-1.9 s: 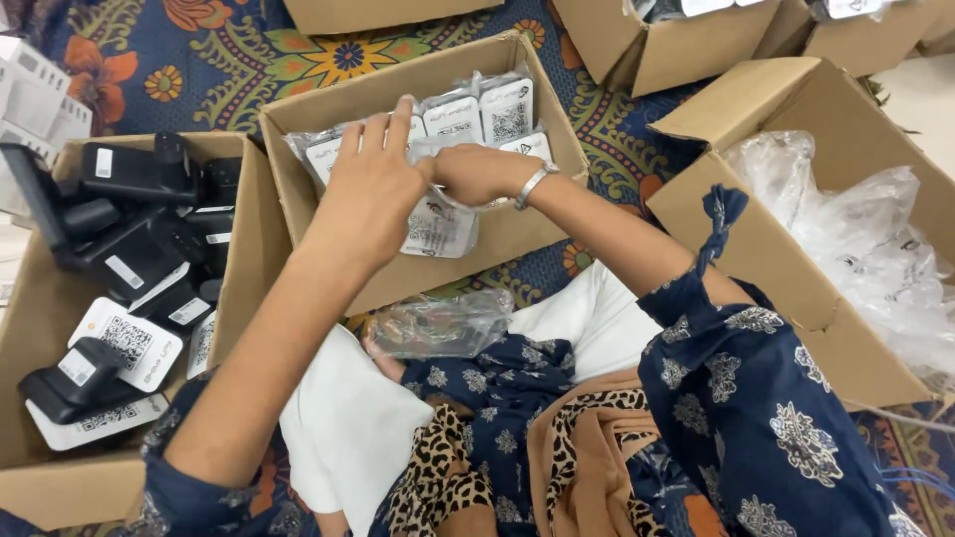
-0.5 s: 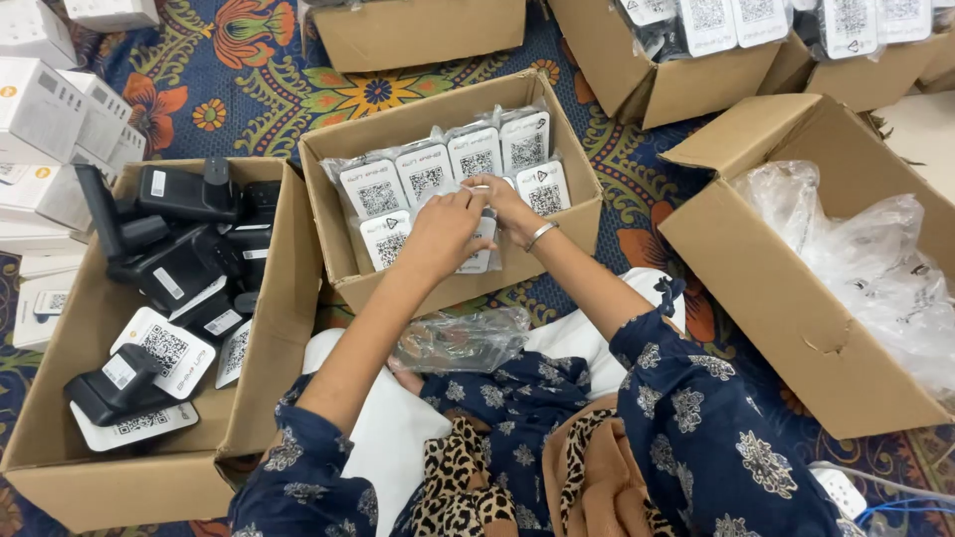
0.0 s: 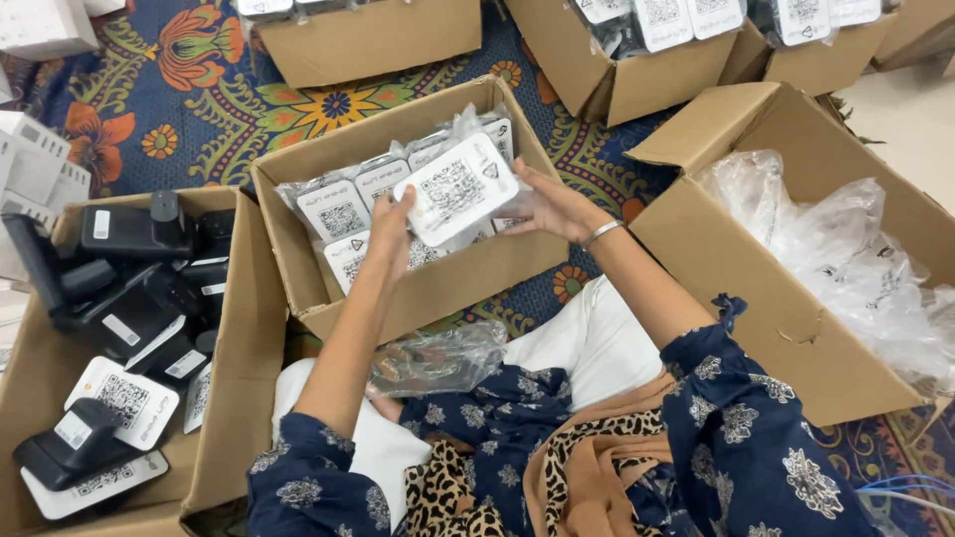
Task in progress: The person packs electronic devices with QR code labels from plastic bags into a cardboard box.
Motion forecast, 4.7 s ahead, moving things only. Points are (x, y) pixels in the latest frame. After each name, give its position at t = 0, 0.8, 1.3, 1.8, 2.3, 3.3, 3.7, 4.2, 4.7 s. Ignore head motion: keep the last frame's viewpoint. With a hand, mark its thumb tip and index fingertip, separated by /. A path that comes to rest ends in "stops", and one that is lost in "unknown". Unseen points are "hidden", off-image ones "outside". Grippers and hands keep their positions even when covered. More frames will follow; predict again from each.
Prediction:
bagged QR code device: (455, 189) (507, 222) (526, 218) stops
clear plastic bag: (439, 359) (439, 359) (439, 359) (439, 359) (452, 374) (391, 282) (486, 314) (535, 312) (504, 341)
cardboard box of plastic bags: (806, 254) (806, 254) (806, 254) (785, 245) (762, 274) stops
left hand: (410, 184)/(415, 185) (498, 246)/(493, 249) (464, 195)/(441, 156) (540, 231)/(549, 199) (431, 357)/(433, 354) (354, 304)/(373, 296) (424, 293)/(433, 317) (489, 330)/(482, 357) (438, 282)/(445, 287)
right hand: (523, 158)/(504, 173) (525, 221)/(487, 195) (567, 186)/(617, 140) (629, 214)/(643, 206) (454, 240)/(457, 216) (495, 294)/(482, 295) (493, 315)/(476, 273) (523, 289)/(487, 250) (466, 377)/(451, 324)

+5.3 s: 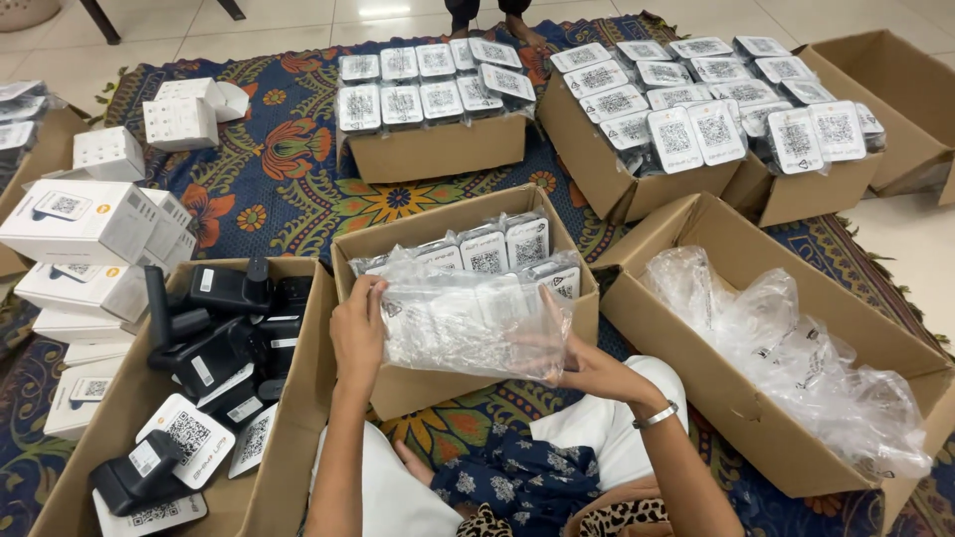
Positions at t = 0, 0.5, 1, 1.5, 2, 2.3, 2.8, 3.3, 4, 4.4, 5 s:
clear plastic bag: (470, 324) (345, 305) (171, 368) (86, 375) (155, 366) (178, 297) (436, 325) (450, 329) (504, 264) (506, 276) (540, 298)
black device with white QR face: (188, 439) (188, 439) (188, 439) (217, 412) (243, 389) (327, 360) (507, 366) (518, 300) (632, 284) (633, 291) (636, 265)
left hand: (383, 285)/(388, 286) (406, 351)/(388, 337) (77, 389)/(70, 364) (109, 398)/(83, 374) (109, 378)/(91, 353) (252, 298)/(211, 264) (530, 354)/(521, 315) (503, 270)/(495, 267) (468, 239)/(474, 213) (487, 227)/(476, 226) (506, 256)/(535, 234)
right hand: (544, 380)/(547, 290) (423, 378)/(404, 296) (305, 323)/(301, 335) (227, 441)/(247, 419) (240, 396)/(244, 378) (369, 339)/(360, 328) (536, 303)/(518, 305) (521, 345)/(526, 318) (670, 302)/(647, 297) (676, 301)/(645, 293) (695, 259)/(662, 241)

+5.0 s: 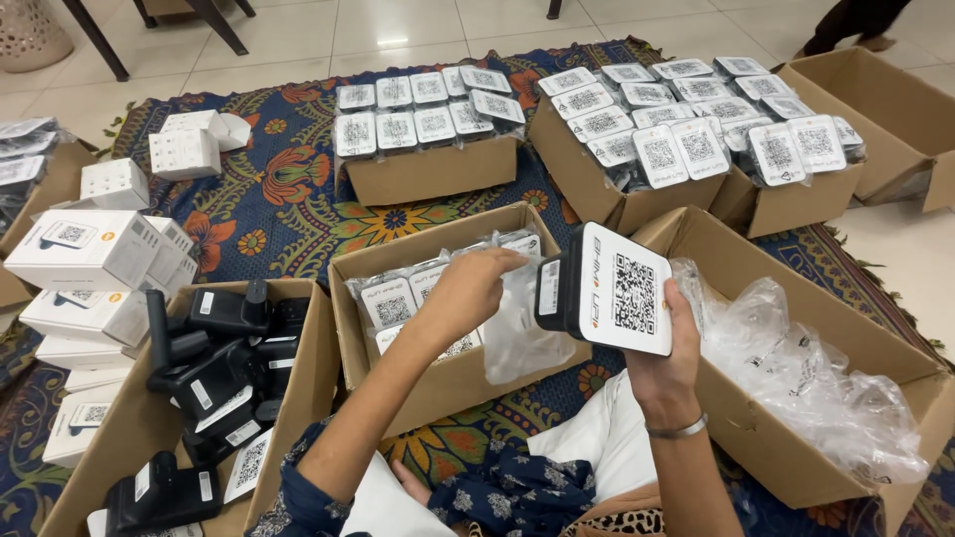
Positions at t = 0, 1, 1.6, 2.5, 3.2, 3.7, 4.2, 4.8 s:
clear plastic bag: (519, 325) (505, 268) (516, 303) (457, 315) (470, 311) (462, 331) (453, 291) (522, 315)
black device with white QR face: (615, 291) (560, 316) (501, 307) (461, 341) (469, 340) (462, 334) (453, 292) (522, 316)
left hand: (490, 281)/(519, 259) (525, 353)/(556, 304) (570, 377)/(604, 319) (417, 285)/(413, 276) (442, 278)/(437, 273) (473, 315)/(450, 299) (443, 320)/(426, 301) (510, 327)/(494, 321)
right hand: (675, 283)/(643, 265) (602, 330)/(590, 318) (540, 335)/(532, 318) (463, 297)/(472, 294) (490, 282)/(489, 283) (491, 288)/(485, 289) (466, 292)/(466, 260) (535, 324)/(513, 296)

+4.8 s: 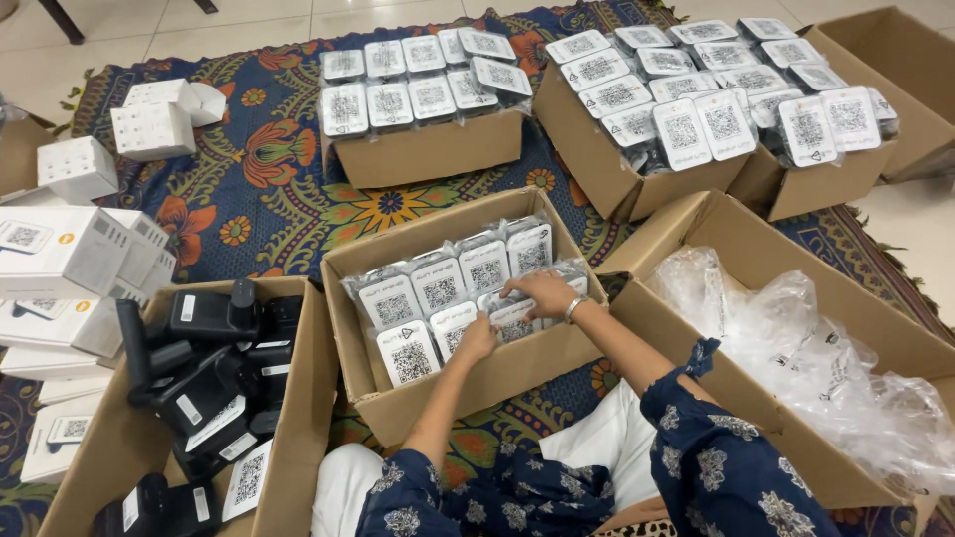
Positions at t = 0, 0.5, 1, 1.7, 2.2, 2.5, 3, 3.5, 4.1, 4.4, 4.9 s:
clear plastic bag: (513, 318) (495, 317) stops
black device with white QR face: (513, 319) (495, 320) stops
clear plastic bag: hidden hidden (655, 271) (541, 267) (521, 321) (523, 327) (540, 361) (541, 366) (482, 355) (443, 356) (387, 373)
left hand: (500, 325)/(484, 318) (547, 287)/(541, 252) (618, 300)/(618, 274) (543, 344)/(476, 314) (427, 331)/(434, 298) (440, 323)/(438, 299) (468, 313)/(493, 319) (460, 304)/(469, 308) (393, 300)/(393, 309) (358, 311)/(356, 319) (294, 338)/(286, 354)
right hand: (527, 327)/(503, 298) (568, 249)/(570, 244) (659, 279)/(659, 270) (563, 287)/(571, 259) (609, 280)/(583, 286) (566, 334)/(548, 293) (528, 372)/(505, 346) (543, 322)/(481, 318) (551, 359)/(509, 303) (513, 360)/(501, 306) (445, 348)/(415, 343)

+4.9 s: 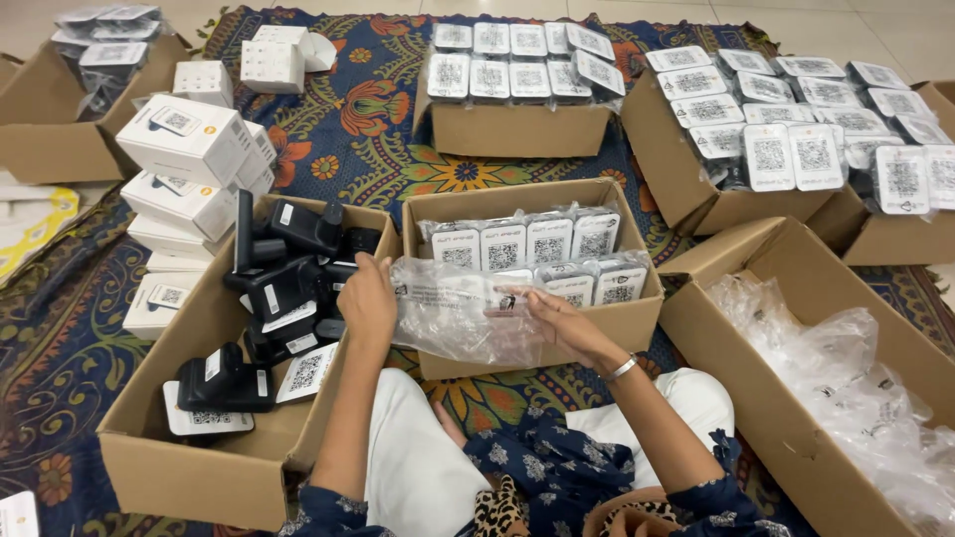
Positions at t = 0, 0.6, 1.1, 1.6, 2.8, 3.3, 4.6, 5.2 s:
clear plastic bag: (466, 310) (345, 270) (211, 333) (218, 356) (454, 270) (533, 268) (533, 265) (582, 299)
black device with white QR face: (306, 371) (306, 371) (306, 371) (301, 384) (626, 309) (634, 293) (599, 279) (571, 268)
left hand: (389, 264)/(378, 277) (411, 315)/(404, 276) (157, 352)/(146, 315) (163, 381)/(143, 347) (435, 265)/(453, 244) (481, 256)/(508, 207) (557, 321)/(593, 267) (584, 378)/(631, 340)
right hand: (530, 293)/(497, 289) (405, 267)/(378, 248) (323, 316)/(319, 318) (315, 412)/(305, 361) (645, 317)/(648, 304) (666, 305)/(645, 315) (634, 304)/(613, 303) (607, 304)/(589, 294)

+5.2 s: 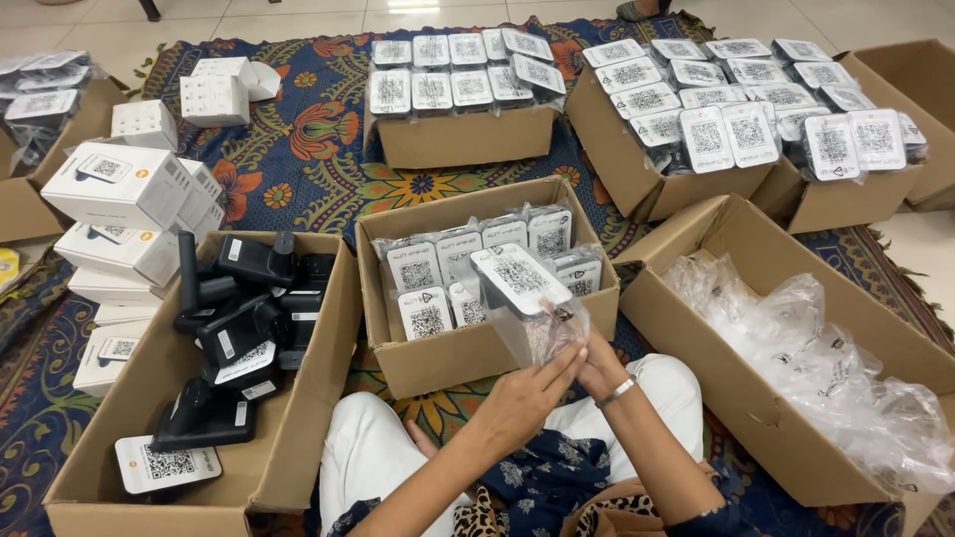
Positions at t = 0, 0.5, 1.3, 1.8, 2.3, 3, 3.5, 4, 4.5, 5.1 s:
clear plastic bag: (534, 309) (496, 311) (491, 309) (486, 304) (474, 314) (447, 302) (440, 277) (476, 303) (476, 306) (483, 303)
black device with white QR face: (521, 279) (481, 317) (484, 327) (479, 326) (472, 332) (447, 301) (440, 277) (476, 305) stops
left hand: (539, 390)/(579, 348) (534, 363)/(544, 300) (496, 303)/(492, 280) (465, 249)/(474, 252) (468, 251)/(447, 236) (443, 286)/(414, 275) (434, 310)/(405, 275) (471, 319)/(460, 325) (472, 323)/(462, 325) (539, 283)/(532, 256)
right hand: (563, 311)/(546, 302) (505, 308)/(505, 295) (492, 266)/(479, 256) (537, 230)/(544, 203) (488, 282)/(485, 249) (506, 277)/(502, 280) (450, 273)/(449, 240) (480, 300)/(482, 277) (477, 304)/(473, 290) (560, 290)/(562, 263)

